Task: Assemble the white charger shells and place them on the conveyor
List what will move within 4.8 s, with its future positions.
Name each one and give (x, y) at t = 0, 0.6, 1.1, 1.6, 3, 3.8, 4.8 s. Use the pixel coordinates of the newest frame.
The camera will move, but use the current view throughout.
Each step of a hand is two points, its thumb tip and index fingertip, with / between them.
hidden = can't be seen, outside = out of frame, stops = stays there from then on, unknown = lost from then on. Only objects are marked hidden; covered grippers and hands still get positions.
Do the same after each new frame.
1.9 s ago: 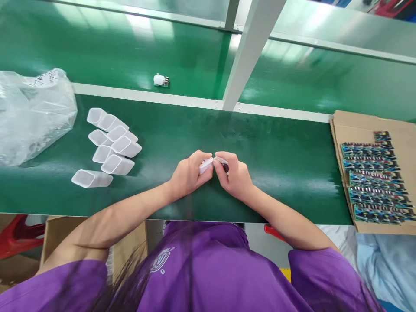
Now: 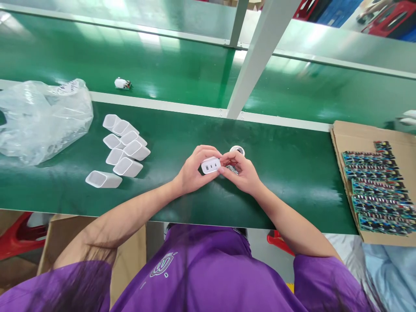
white charger shell: (211, 166) (200, 158) (195, 87) (148, 81) stops
white charger shell: (133, 139) (133, 139) (133, 139) (137, 137) (204, 146) (214, 162) (222, 172)
left hand: (221, 171)/(220, 158) (200, 136)/(213, 149) (198, 133)/(213, 147) (211, 152)/(212, 151) (205, 143)/(207, 139) (213, 158)/(223, 156) (230, 185)/(226, 166)
right hand: (219, 169)/(220, 163) (205, 168)/(205, 150) (198, 92)/(200, 82) (148, 136)/(144, 139) (240, 170)/(240, 175) (235, 163)/(230, 163) (235, 170)/(227, 170)

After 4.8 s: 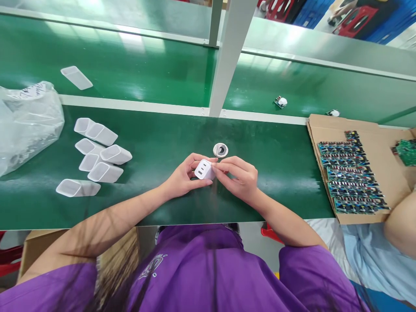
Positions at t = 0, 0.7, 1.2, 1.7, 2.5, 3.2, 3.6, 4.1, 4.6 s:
white charger shell: (205, 170) (194, 157) (188, 157) (188, 158) (193, 165) (193, 169) stops
round white ring tool: (220, 150) (220, 150) (220, 150) (220, 150) (218, 153) (208, 162) (211, 166) (208, 167) (210, 161)
left hand: (212, 182)/(209, 164) (201, 166)/(199, 146) (192, 161)/(195, 145) (193, 160)/(197, 150) (198, 155)/(203, 157) (197, 162)/(200, 158) (195, 169)/(197, 163) (197, 170)/(199, 164) (196, 163)/(195, 159)
right hand: (216, 167)/(209, 168) (206, 176)/(199, 157) (203, 191)/(193, 162) (203, 194)/(193, 164) (214, 156)/(214, 146) (203, 160)/(202, 152) (205, 163)/(206, 155) (201, 166)/(200, 159) (205, 158)/(205, 151)

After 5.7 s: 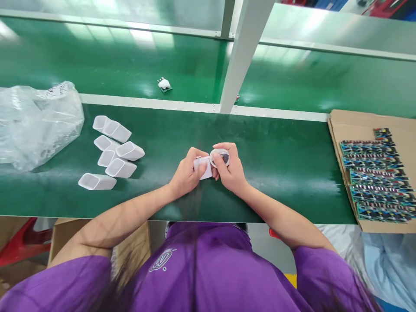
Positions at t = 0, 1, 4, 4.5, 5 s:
white charger shell: (203, 167) (193, 158) (47, 69) stops
round white ring tool: (220, 158) (233, 140) stops
left hand: (206, 162)/(204, 159) (211, 162)/(204, 147) unknown
right hand: (213, 154)/(213, 148) (215, 160)/(214, 146) (266, 140)/(262, 125) (264, 133)/(263, 129) (239, 151)/(234, 149)

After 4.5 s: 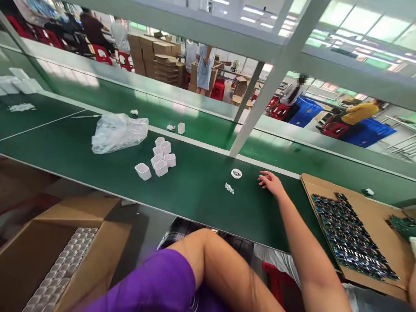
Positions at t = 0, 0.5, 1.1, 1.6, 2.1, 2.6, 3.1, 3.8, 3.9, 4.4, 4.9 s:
white charger shell: (170, 159) (170, 159) (172, 160) (219, 168) (218, 176) (218, 175) (217, 177) (216, 177) (215, 176) (215, 169) (213, 173)
right hand: (259, 174)/(258, 172) (241, 178)/(237, 178) (235, 190)/(232, 192) (235, 189)/(235, 194) (235, 176)/(232, 179) (230, 174)/(225, 172) (230, 175)/(226, 173) (226, 177)/(223, 172) (224, 178)/(220, 170) (240, 174)/(242, 169) (229, 173)/(229, 171)

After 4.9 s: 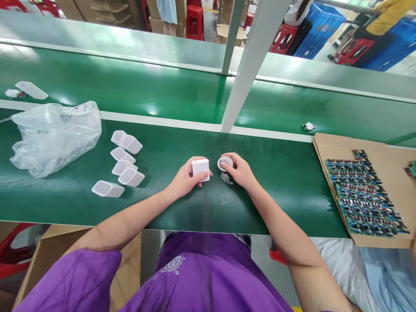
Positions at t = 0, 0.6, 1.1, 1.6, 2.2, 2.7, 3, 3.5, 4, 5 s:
white charger shell: (201, 169) (205, 174) (205, 174) (205, 176) (206, 177) (204, 173) (207, 176) (201, 169) (194, 166) (193, 108)
round white ring tool: (225, 163) (224, 171) (223, 172) (222, 174) (218, 178) (225, 170) (225, 176) (227, 169) (237, 160) hidden
left hand: (209, 173)/(206, 162) (213, 181)/(209, 171) (212, 183)/(209, 172) (215, 181)/(210, 174) (210, 185)/(207, 174) (211, 180)/(209, 170) (213, 184)/(211, 173) (207, 177)/(207, 167) (205, 168)/(198, 162) (182, 137)/(188, 143)
right hand: (222, 162)/(222, 157) (219, 170)/(222, 164) (220, 171)/(220, 164) (219, 174)/(217, 167) (218, 177)/(215, 173) (221, 168)/(222, 165) (221, 171)/(224, 170) (225, 163)/(223, 163) (233, 156)/(230, 155) (193, 110)/(193, 98)

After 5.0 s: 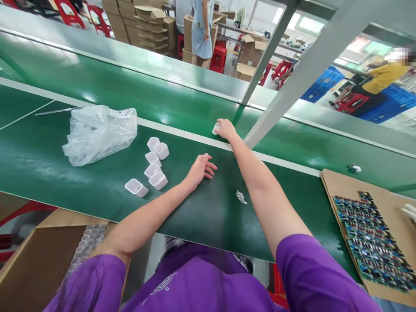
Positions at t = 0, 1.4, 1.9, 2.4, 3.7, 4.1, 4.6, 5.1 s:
white charger shell: (217, 128) (172, 121) stops
white charger shell: (162, 151) (217, 166) (219, 174) (227, 188) (224, 193) (224, 194) (221, 191) (225, 194)
left hand: (208, 152)/(211, 158) (223, 169)/(220, 164) (228, 181)/(222, 172) (235, 196)/(233, 183) (235, 200)/(222, 191) (233, 198)/(221, 191) (230, 195)/(216, 187) (233, 192)/(233, 184)
right hand: (217, 130)/(218, 120) (250, 198)/(244, 198) (248, 202)/(246, 204) (240, 182)/(238, 185) (239, 191)/(234, 191) (237, 192)/(233, 192) (233, 197)/(227, 188) (234, 192)/(229, 184)

